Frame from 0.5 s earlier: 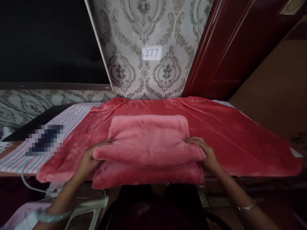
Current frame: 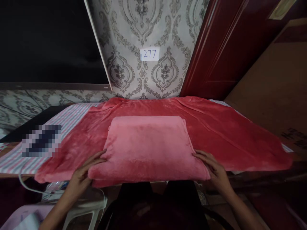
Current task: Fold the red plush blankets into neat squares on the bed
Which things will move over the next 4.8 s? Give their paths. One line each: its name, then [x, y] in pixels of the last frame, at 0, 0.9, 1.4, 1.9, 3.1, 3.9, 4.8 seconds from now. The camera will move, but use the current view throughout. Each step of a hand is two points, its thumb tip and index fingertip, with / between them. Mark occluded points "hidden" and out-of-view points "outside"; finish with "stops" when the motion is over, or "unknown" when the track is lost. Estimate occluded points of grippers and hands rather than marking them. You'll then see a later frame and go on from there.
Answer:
pink plush blanket: [149, 148] [147, 147] [151, 114] [150, 131] [151, 134] stops
left hand: [102, 174]/[106, 163] [107, 141]/[105, 130] [112, 119]/[109, 106] [119, 135]/[115, 125] [146, 123]/[142, 114] [134, 119]/[127, 113] [148, 136]/[146, 125]
right hand: [199, 164]/[193, 157] [192, 143]/[188, 129] [194, 120]/[193, 108] [188, 135]/[186, 127] [158, 121]/[159, 114] [168, 119]/[169, 114] [158, 134]/[158, 124]

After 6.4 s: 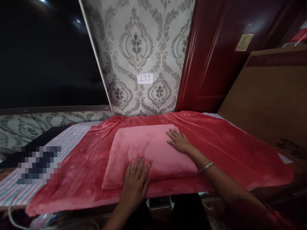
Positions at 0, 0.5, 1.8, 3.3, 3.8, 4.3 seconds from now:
left hand: [144, 177]/[150, 165] [142, 179]/[149, 167] [130, 134]/[128, 129] [120, 152]/[116, 146] [119, 155]/[115, 149] [117, 151]/[111, 137]
right hand: [168, 141]/[166, 132] [145, 148]/[139, 141] [145, 170]/[147, 152] [181, 147]/[180, 139] [185, 149]/[182, 144] [187, 143]/[183, 133]

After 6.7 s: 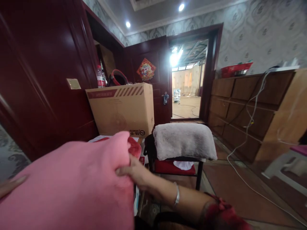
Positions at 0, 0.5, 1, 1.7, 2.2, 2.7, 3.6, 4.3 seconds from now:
pink plush blanket: [72, 188] [179, 126] [182, 134] [186, 135] [186, 138] [186, 138] [186, 138] hidden
right hand: [113, 176]/[115, 157] [193, 103]/[188, 103] [194, 115]/[194, 112] [200, 116]/[198, 114] [183, 131]/[179, 118] [178, 143]/[171, 128] [81, 229]/[79, 214] [85, 229]/[78, 217]

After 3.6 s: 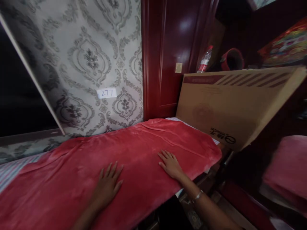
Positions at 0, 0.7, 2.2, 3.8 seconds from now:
red plush blanket: [122, 167] [122, 167] [145, 151] [146, 153]
left hand: [120, 180]/[122, 167] [139, 140]/[136, 135] [141, 142]/[138, 137] [141, 142]/[138, 137]
right hand: [159, 162]/[157, 154] [160, 165]/[157, 155] [165, 111]/[166, 110] [181, 119]/[182, 120]

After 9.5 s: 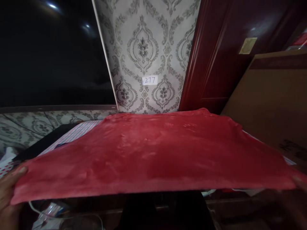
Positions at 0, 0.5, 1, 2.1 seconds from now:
red plush blanket: hidden hidden [159, 154] [152, 152]

